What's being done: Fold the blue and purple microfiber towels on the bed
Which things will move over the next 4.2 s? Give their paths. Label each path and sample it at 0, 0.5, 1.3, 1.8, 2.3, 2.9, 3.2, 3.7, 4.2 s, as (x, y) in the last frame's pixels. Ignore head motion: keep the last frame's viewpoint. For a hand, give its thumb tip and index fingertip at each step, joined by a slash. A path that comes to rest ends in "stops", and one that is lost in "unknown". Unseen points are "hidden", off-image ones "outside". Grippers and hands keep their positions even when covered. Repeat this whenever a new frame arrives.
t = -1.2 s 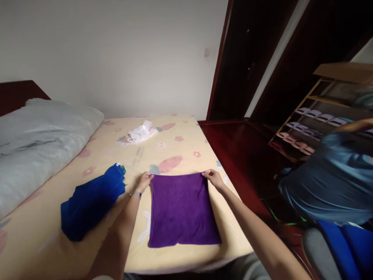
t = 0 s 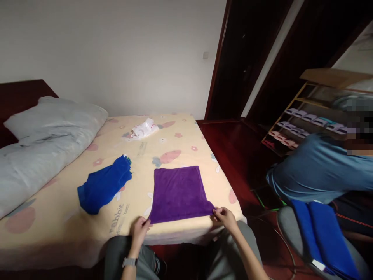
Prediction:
purple microfiber towel: (179, 193) (181, 198) (180, 203) (180, 198) (180, 197) (181, 197) (180, 198) (180, 197) (179, 194)
left hand: (151, 218)/(147, 224) (153, 223)/(149, 231) (155, 174)/(154, 177) (156, 188)/(154, 183) (151, 232)/(159, 223) (155, 230)/(160, 226) (151, 231)/(157, 227) (154, 226)/(158, 222) (153, 217)/(153, 216)
right hand: (213, 209)/(218, 216) (216, 215)/(221, 223) (197, 169)/(197, 172) (201, 177)/(201, 176) (218, 223)/(212, 217) (214, 223)/(208, 218) (218, 224)/(209, 218) (215, 221)/(210, 217) (211, 207)/(210, 208)

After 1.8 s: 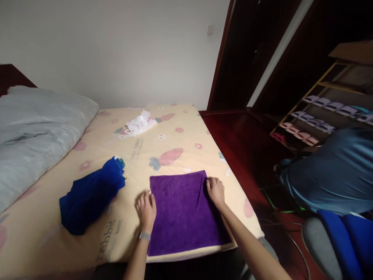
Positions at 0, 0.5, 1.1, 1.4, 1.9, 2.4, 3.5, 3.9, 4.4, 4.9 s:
left hand: (153, 200)/(151, 193) (148, 260)/(158, 247) (153, 258)/(160, 251) (148, 260)/(156, 253) (152, 253)/(157, 245) (150, 239)/(150, 235) (150, 236)/(151, 230) (149, 239)/(149, 233) (171, 255)/(175, 237) (176, 260)/(178, 241)
right hand: (209, 184)/(208, 182) (233, 247)/(225, 237) (228, 247)/(219, 238) (234, 249)/(222, 239) (230, 245)/(222, 238) (224, 225)/(221, 224) (225, 226)/(224, 223) (223, 224)/(223, 222) (222, 224)/(220, 220) (196, 252)/(190, 234)

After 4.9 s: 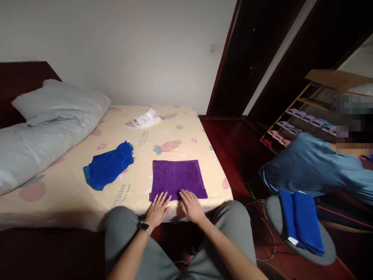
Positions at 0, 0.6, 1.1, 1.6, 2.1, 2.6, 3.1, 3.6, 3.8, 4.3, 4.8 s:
left hand: (170, 208)/(172, 196) (163, 207)/(165, 196) (158, 201)/(160, 196) (150, 195)/(151, 193) (165, 205)/(166, 193) (154, 201)/(159, 195) (152, 206)/(158, 200) (152, 195)/(152, 192) (154, 194)/(151, 190) (149, 193)/(150, 188) (166, 201)/(170, 191)
right hand: (184, 203)/(181, 192) (196, 204)/(193, 192) (207, 197)/(204, 188) (206, 190)/(204, 187) (196, 202)/(192, 192) (205, 198)/(197, 191) (207, 203)/(199, 196) (206, 190)/(204, 189) (206, 189)/(204, 188) (206, 190)/(203, 189) (195, 197)/(191, 187)

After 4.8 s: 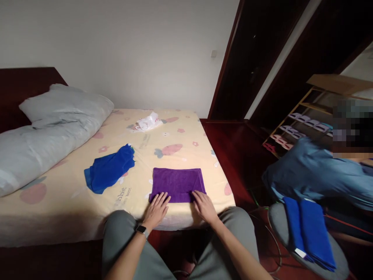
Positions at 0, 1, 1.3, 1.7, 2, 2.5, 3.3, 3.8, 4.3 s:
left hand: (166, 206)/(170, 196) (153, 202)/(159, 195) (153, 194)/(153, 190) (154, 191)/(152, 188) (155, 191)/(153, 188) (151, 198)/(151, 196) (172, 209)/(176, 198) (166, 209)/(169, 198) (153, 203)/(158, 196)
right hand: (196, 202)/(192, 192) (206, 203)/(198, 194) (205, 193)/(203, 191) (205, 189)/(203, 190) (202, 190)/(202, 190) (207, 195)/(207, 199) (205, 197)/(207, 194) (192, 208)/(188, 196) (205, 202)/(199, 193)

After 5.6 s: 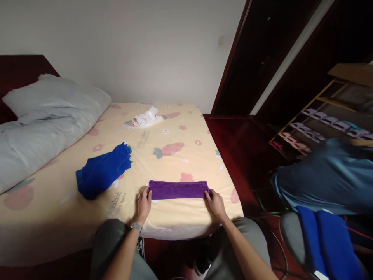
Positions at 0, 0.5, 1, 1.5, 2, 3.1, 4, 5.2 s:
purple microfiber towel: (178, 190) (178, 190) (178, 191) (178, 190) (176, 187) (178, 180) (183, 189) (187, 217)
left hand: (151, 192)/(150, 187) (150, 194)/(149, 189) (164, 203)/(168, 192) (157, 200)/(164, 189) (155, 190)/(156, 185) (155, 178)/(153, 180) (158, 191)/(160, 184) (159, 229)/(169, 219)
right hand: (207, 191)/(207, 190) (207, 192)/(207, 190) (201, 197)/(199, 188) (198, 200)/(193, 189) (202, 191)/(198, 185) (202, 175)/(208, 179) (209, 188)/(208, 182) (220, 214)/(216, 206)

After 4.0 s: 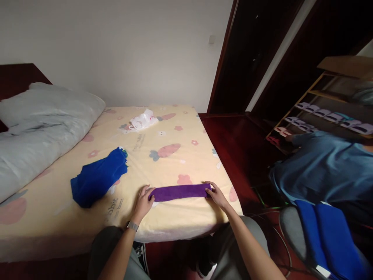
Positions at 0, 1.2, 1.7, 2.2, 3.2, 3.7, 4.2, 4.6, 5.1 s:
purple microfiber towel: (181, 191) (184, 221) (182, 203) (186, 201) (302, 179) (309, 198) (316, 217) stops
left hand: (155, 196)/(157, 188) (157, 235)/(167, 224) (155, 203)/(163, 197) (162, 209)/(164, 196) (154, 210)/(155, 204) (154, 210)/(155, 204) (120, 200)/(119, 194) (104, 195)/(103, 190) (87, 178)/(89, 173)
right hand: (206, 189)/(205, 183) (217, 215)/(213, 208) (208, 195)/(216, 202) (206, 196)/(212, 201) (341, 192)/(341, 193) unknown

